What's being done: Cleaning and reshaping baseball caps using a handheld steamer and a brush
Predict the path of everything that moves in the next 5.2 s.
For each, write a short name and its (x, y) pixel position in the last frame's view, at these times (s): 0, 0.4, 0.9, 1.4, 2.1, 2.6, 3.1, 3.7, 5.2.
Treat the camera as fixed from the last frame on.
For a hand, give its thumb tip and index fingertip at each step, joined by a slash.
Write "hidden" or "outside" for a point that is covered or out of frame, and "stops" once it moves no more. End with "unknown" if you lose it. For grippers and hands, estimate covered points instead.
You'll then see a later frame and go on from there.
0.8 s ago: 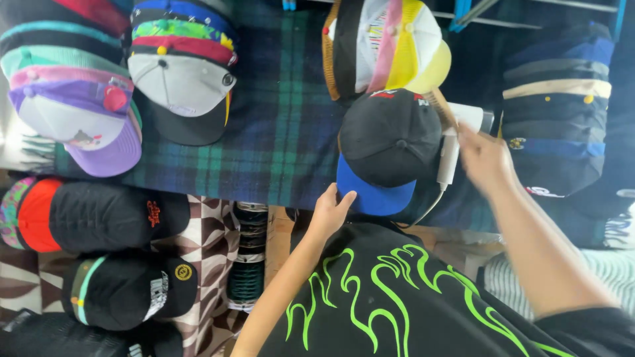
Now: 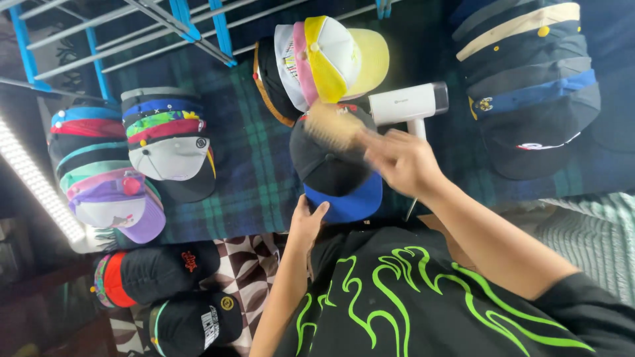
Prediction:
wooden cleaning brush: (339, 129) (342, 164) (374, 109) (359, 97) (283, 166) (280, 134) (394, 179) (386, 163) (286, 184)
left hand: (325, 202)/(313, 193) (328, 202)/(315, 191) (329, 203)/(317, 193) (327, 204)/(319, 197) (323, 206)/(318, 200) (322, 209)/(318, 205) (323, 203)/(320, 195) (324, 193)/(324, 186) (274, 182)/(314, 192)
right hand: (366, 152)/(358, 136) (373, 172)/(387, 183) (402, 130)/(395, 116) (389, 109)/(377, 97) (295, 153)/(295, 156) (275, 128)/(283, 122) (400, 211)/(403, 196) (382, 195)/(389, 176) (307, 206)/(292, 193)

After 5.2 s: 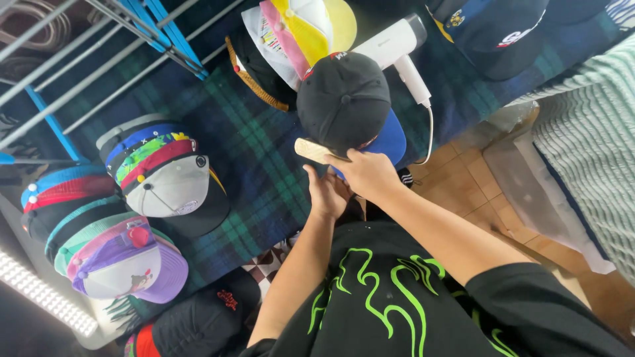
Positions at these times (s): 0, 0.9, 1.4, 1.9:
wooden cleaning brush: (316, 153) (397, 84) (486, 143) (454, 80)
left hand: (300, 163)/(344, 156) (362, 160)/(360, 158) (349, 165)/(342, 163) (340, 168)/(341, 167)
right hand: (345, 168)/(327, 159) (406, 114)/(399, 97) (489, 170)/(486, 165) (467, 101)/(472, 90)

